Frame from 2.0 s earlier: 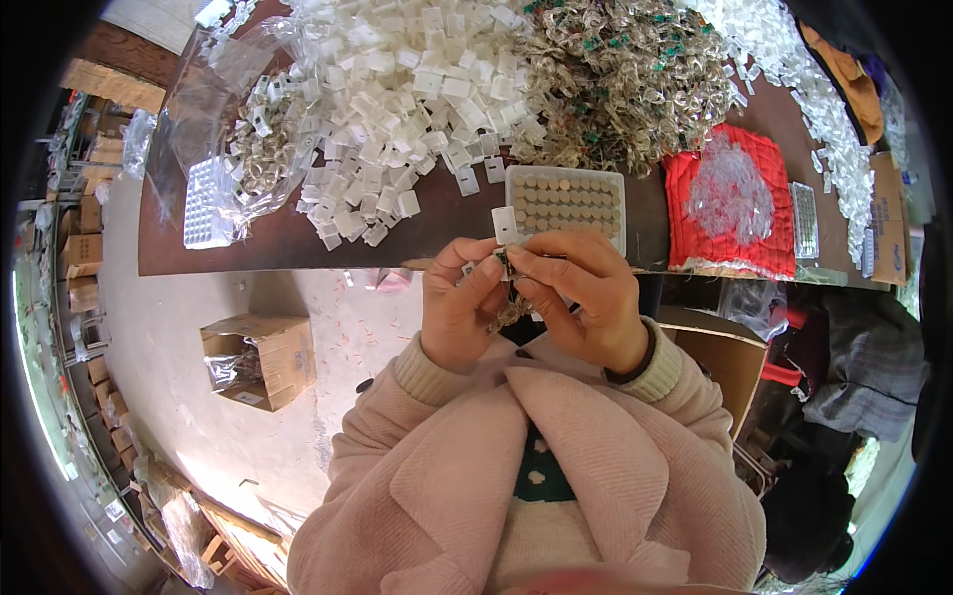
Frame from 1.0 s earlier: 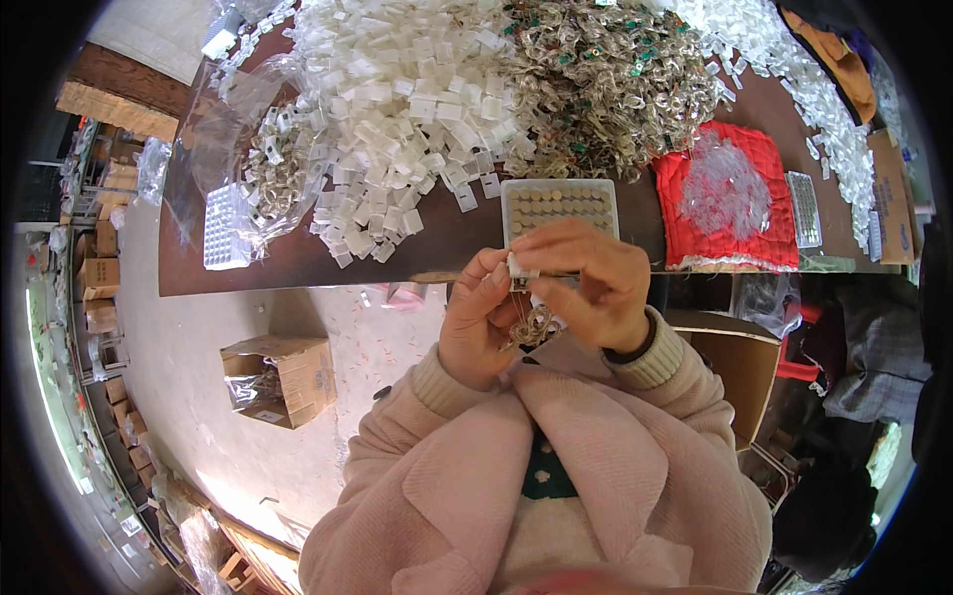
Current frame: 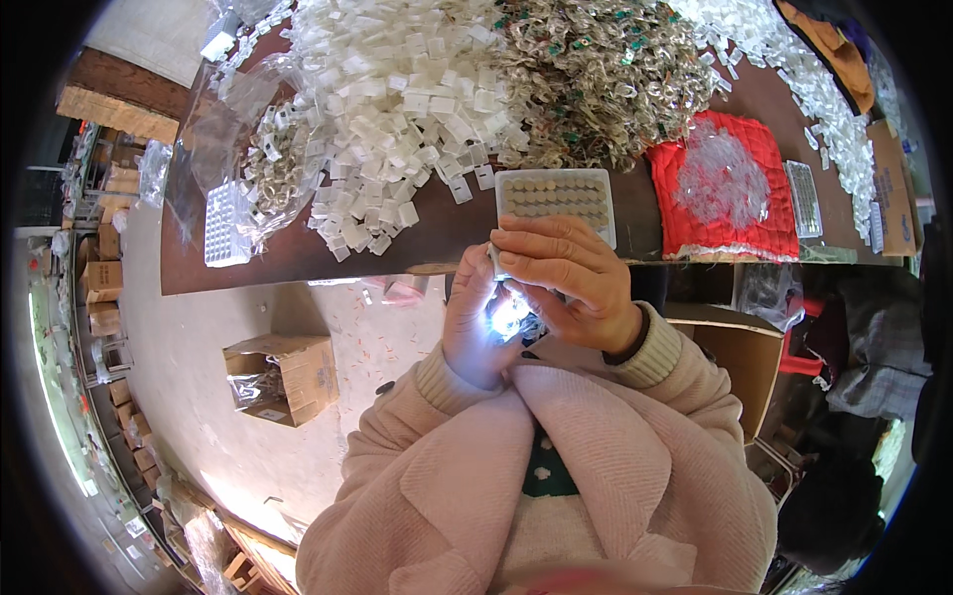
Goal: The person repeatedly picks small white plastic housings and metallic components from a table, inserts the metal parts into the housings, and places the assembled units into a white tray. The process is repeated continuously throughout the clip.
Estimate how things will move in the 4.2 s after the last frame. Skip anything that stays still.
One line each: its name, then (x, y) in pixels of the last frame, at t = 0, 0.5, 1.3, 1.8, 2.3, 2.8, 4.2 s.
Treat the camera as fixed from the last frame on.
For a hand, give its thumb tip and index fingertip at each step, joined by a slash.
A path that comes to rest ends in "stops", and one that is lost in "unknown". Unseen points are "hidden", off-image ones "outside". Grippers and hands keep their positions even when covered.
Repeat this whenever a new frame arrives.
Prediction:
white plastic housing: (497, 263) (524, 256) (539, 282) (543, 282) (566, 271) (548, 257) (265, 148)
LED wire bundle with circuit board: (511, 315) (538, 312) (559, 324) (560, 322) (584, 310) (556, 302) (264, 126)
clear plastic tab: hidden hidden hidden (703, 201) (663, 223) (572, 246) hidden
left hand: (485, 256)/(501, 256) (522, 267)/(538, 255) (538, 276)/(546, 264) (546, 270)/(555, 264) (561, 268)/(571, 254) (531, 261)/(536, 247) (281, 126)/(259, 104)
right hand: (515, 282)/(510, 263) (562, 295)/(555, 270) (674, 208)/(678, 192) (703, 206)/(705, 192) (666, 229)/(679, 204) (593, 257)/(586, 242) (542, 145)/(538, 128)

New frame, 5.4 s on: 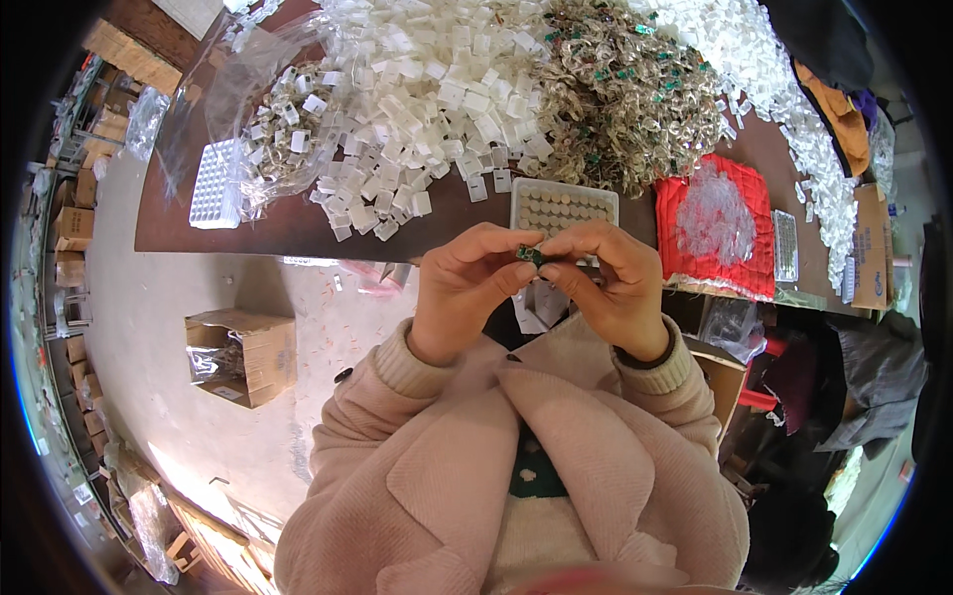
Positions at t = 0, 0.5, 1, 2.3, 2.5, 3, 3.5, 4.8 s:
LED wire bundle with circuit board: (530, 257) (531, 266) (529, 269) (557, 223) (546, 217) (540, 246) (528, 254) (520, 302)
white plastic housing: hidden hidden hidden (450, 151) (486, 197) (504, 217) (499, 228) (495, 238)
left hand: (526, 267)/(533, 236) (516, 273)/(514, 224) (510, 272)/(507, 224) (457, 138)/(451, 146) (502, 186)/(501, 193) (515, 253)/(501, 224) (515, 262)/(488, 238) (478, 254)/(476, 240)
right hand: (548, 271)/(552, 246) (550, 281)/(544, 259) (548, 279)/(542, 256) (572, 236)/(568, 216) (561, 223)/(558, 201) (561, 247)/(563, 231) (545, 271)/(541, 245) (613, 249)/(614, 233)

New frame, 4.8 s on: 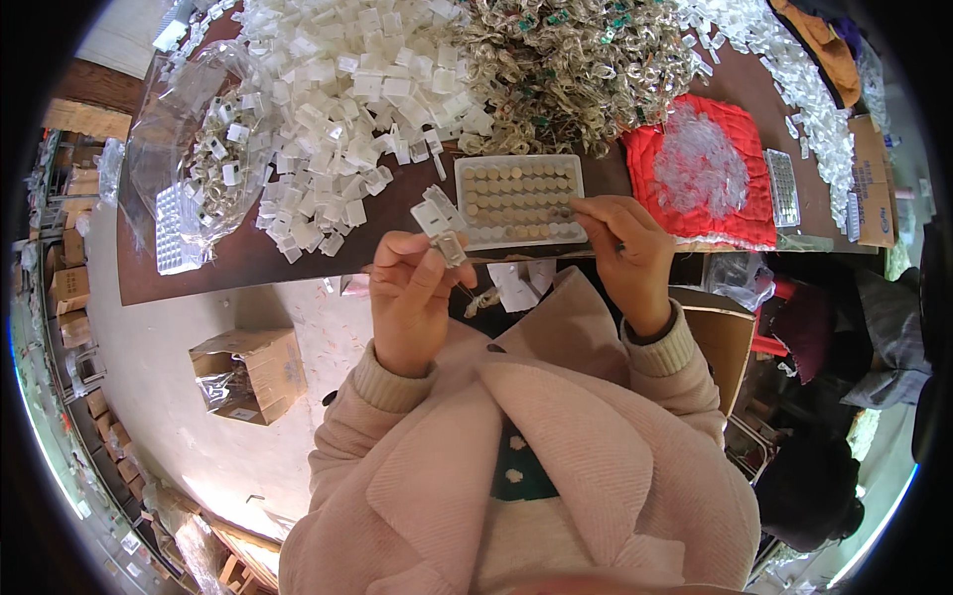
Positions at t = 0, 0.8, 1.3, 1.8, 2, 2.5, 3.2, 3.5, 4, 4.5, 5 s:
LED wire bundle with circuit board: (479, 299) (522, 293) (508, 304) (512, 299) (504, 302) (515, 304) (501, 293) (497, 318) (515, 322) (512, 312) (559, 314)
white plastic housing: (441, 234) (505, 226) (500, 232) (495, 228) (493, 235) (505, 232) (495, 213) (498, 245) (503, 257) (497, 255) (558, 262)
button cell battery: (567, 208) (520, 238) (509, 239) hidden hidden hidden hidden hidden hidden hidden hidden
button cell battery: hidden hidden hidden hidden (577, 210) (550, 227) hidden hidden hidden hidden hidden
left hand: (425, 255)/(420, 240) (495, 256)/(491, 238) (480, 249)/(487, 238) (484, 252)/(484, 240) (477, 251)/(475, 241) (490, 253)/(489, 239) (487, 234)/(487, 225) (473, 263)/(482, 252) (466, 254)/(486, 233) (474, 243)/(500, 228) (538, 259)/(548, 250)
right hand: (582, 219)/(579, 202) (541, 251)/(537, 236) (530, 248)/(527, 233) (524, 269)/(513, 244) (595, 219)/(588, 193) (568, 234)/(567, 220) (518, 259)/(506, 231) (511, 229)/(498, 215) (512, 283)/(512, 257) (518, 276)/(514, 260) (589, 275)/(590, 251)

